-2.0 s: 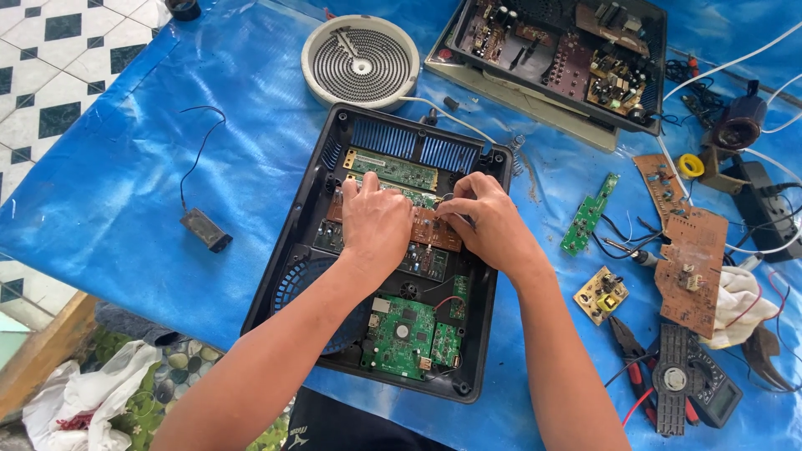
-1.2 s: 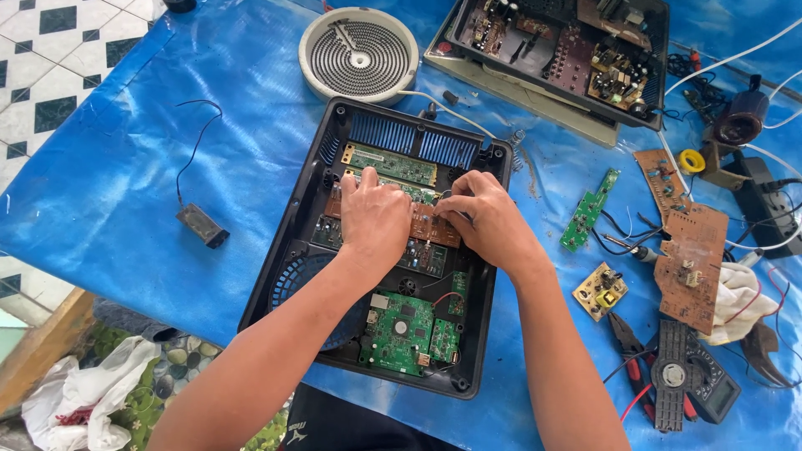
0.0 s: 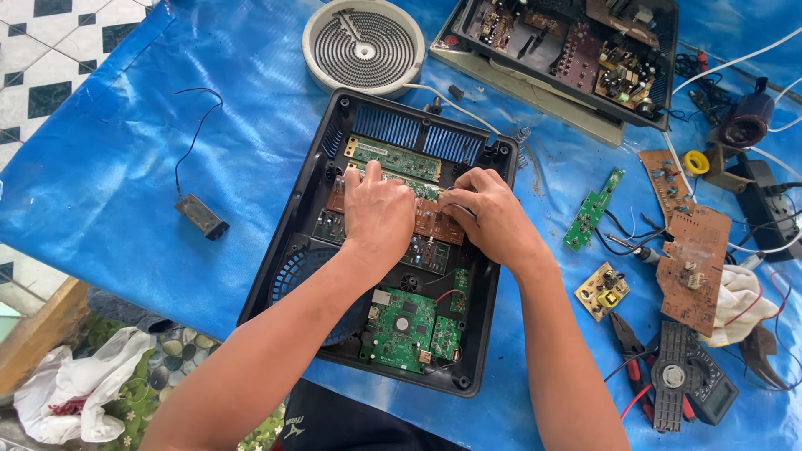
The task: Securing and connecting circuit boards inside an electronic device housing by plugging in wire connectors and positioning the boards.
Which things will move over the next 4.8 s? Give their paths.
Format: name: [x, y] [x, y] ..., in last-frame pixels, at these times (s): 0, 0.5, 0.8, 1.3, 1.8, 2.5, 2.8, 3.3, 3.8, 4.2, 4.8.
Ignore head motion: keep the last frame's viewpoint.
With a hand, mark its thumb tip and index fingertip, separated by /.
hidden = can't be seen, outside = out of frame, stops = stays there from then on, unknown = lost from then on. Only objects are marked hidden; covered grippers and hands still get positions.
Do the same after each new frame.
left hand: [418, 203]/[401, 211] [418, 204]/[401, 211] [417, 204]/[401, 211] [417, 204]/[400, 212] [413, 206]/[397, 215] [401, 208]/[401, 217] stops
right hand: [450, 208]/[441, 206] [449, 207]/[440, 207] [449, 207]/[440, 209] [448, 210]/[439, 210] [439, 214]/[441, 213] [432, 222]/[444, 206] [430, 220]/[439, 214] [429, 223]/[440, 209] [449, 217]/[447, 211] stops

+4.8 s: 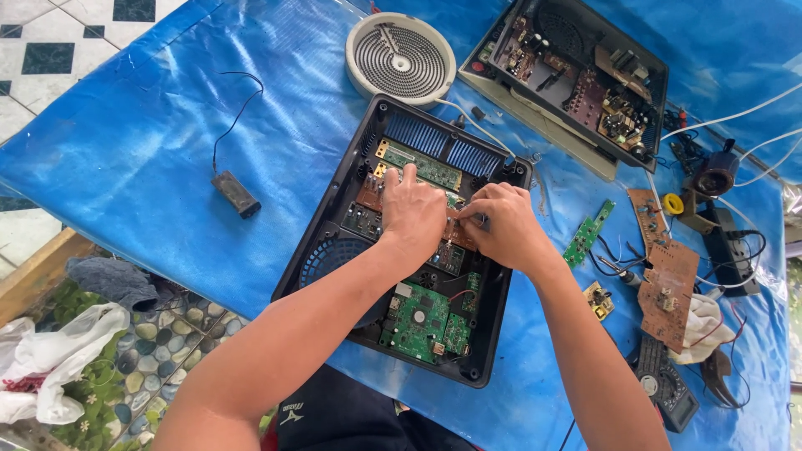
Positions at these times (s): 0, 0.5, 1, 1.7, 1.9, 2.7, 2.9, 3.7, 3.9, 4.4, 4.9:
red and black test leads: [570, 433] [570, 433] [570, 433] [570, 433] [570, 433] [570, 433] [570, 433] [570, 433] [570, 433] outside outside
thin white connector wire: [456, 209] hidden hidden hidden hidden [478, 211] stops
left hand: [426, 210]/[426, 222] [428, 211]/[425, 221] [428, 215]/[422, 218] [426, 213]/[422, 220] [426, 213]/[422, 218] [353, 322]/[355, 297] [299, 404]/[313, 386] outside outside outside/[440, 446] [422, 448]/[415, 444]
right hand: [465, 225]/[464, 222] [454, 226]/[464, 217] [453, 226]/[460, 210] [457, 234]/[467, 233] [461, 234]/[466, 230] [543, 263]/[550, 227] [564, 311]/[572, 272] outside outside outside outside

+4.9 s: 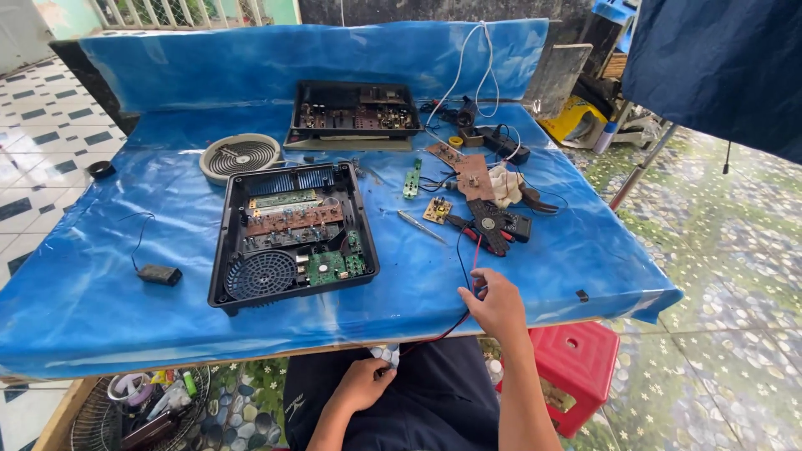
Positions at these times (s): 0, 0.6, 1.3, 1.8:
red and black test leads: [464, 313] [457, 306] [455, 313] [439, 312]
left hand: [394, 369]/[393, 376] [429, 376]/[425, 346] [425, 346]/[427, 353] [429, 299]/[437, 330]
right hand: [459, 289]/[471, 273] [457, 276]/[461, 262] [458, 322]/[460, 333] [433, 372]/[434, 359]

